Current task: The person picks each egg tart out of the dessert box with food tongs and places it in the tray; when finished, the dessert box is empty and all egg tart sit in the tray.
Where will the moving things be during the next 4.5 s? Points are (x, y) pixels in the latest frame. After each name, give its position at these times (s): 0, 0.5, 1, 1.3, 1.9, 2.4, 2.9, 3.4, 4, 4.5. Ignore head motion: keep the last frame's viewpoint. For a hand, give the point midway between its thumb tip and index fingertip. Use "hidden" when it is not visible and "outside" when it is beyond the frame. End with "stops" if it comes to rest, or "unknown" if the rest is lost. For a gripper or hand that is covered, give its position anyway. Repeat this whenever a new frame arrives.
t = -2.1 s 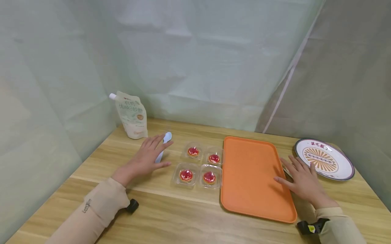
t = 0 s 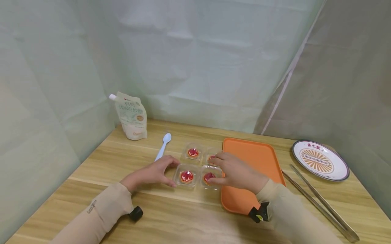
clear plastic dessert box lid: (186, 176) (186, 176) (186, 176) (186, 175) (186, 174) (186, 174) (186, 174) (187, 171) stops
left hand: (171, 176) (172, 176) (172, 176) (172, 176) (172, 176) (172, 177) (172, 176) (172, 172) (181, 171) (184, 172)
right hand: (202, 172) (187, 170) (179, 172) (175, 176) (174, 174) (173, 173) (172, 172) (176, 170) (184, 167) (186, 168)

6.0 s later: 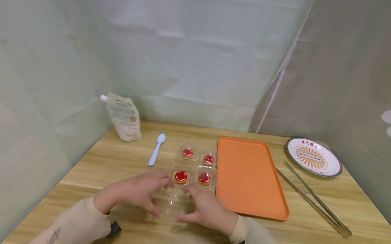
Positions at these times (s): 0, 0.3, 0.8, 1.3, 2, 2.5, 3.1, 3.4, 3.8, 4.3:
left hand: (160, 203) (158, 207) (158, 204) (163, 192) (180, 172) (186, 174) (191, 176) stops
right hand: (172, 205) (170, 208) (171, 208) (172, 207) (191, 185) (194, 178) stops

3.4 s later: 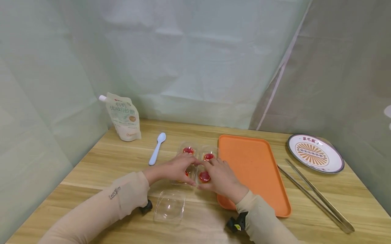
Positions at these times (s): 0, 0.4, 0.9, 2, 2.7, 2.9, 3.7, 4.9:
clear plastic dessert box lid: (205, 175) (206, 175) (206, 175) (206, 173) (207, 171) (207, 170) (207, 177) (203, 205)
left hand: (192, 175) (192, 176) (192, 175) (191, 176) (194, 171) (194, 171) (195, 179) (189, 205)
right hand: (192, 176) (194, 177) (193, 176) (195, 173) (200, 169) (202, 168) (210, 176) (204, 207)

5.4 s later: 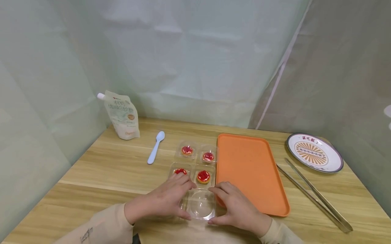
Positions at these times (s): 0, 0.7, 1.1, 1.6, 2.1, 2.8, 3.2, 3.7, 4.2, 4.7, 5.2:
left hand: (187, 204) (188, 202) (185, 192) (176, 170) (172, 154) (174, 147) (174, 148) stops
right hand: (201, 206) (203, 205) (205, 200) (206, 183) (199, 165) (187, 147) (181, 144) (177, 148) (176, 149) stops

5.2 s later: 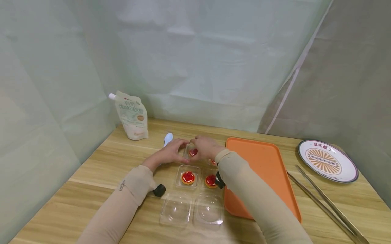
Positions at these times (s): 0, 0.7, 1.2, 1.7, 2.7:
clear plastic dessert box lid: (194, 150) (194, 150) (194, 147) (196, 141) (201, 134)
right hand: (183, 152) (181, 151) (183, 148) (191, 142) (195, 132)

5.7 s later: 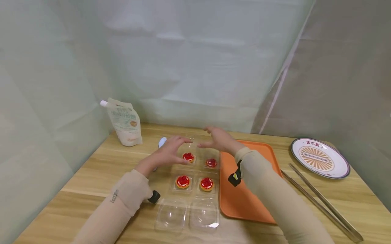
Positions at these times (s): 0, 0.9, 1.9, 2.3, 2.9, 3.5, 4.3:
clear plastic dessert box lid: (211, 161) (211, 161) (211, 159) (211, 158) (212, 154) (214, 146) (214, 142)
left hand: (185, 153) (198, 160) stops
right hand: (194, 137) (202, 157) (199, 159) (199, 157) (203, 154) (212, 144) (212, 137)

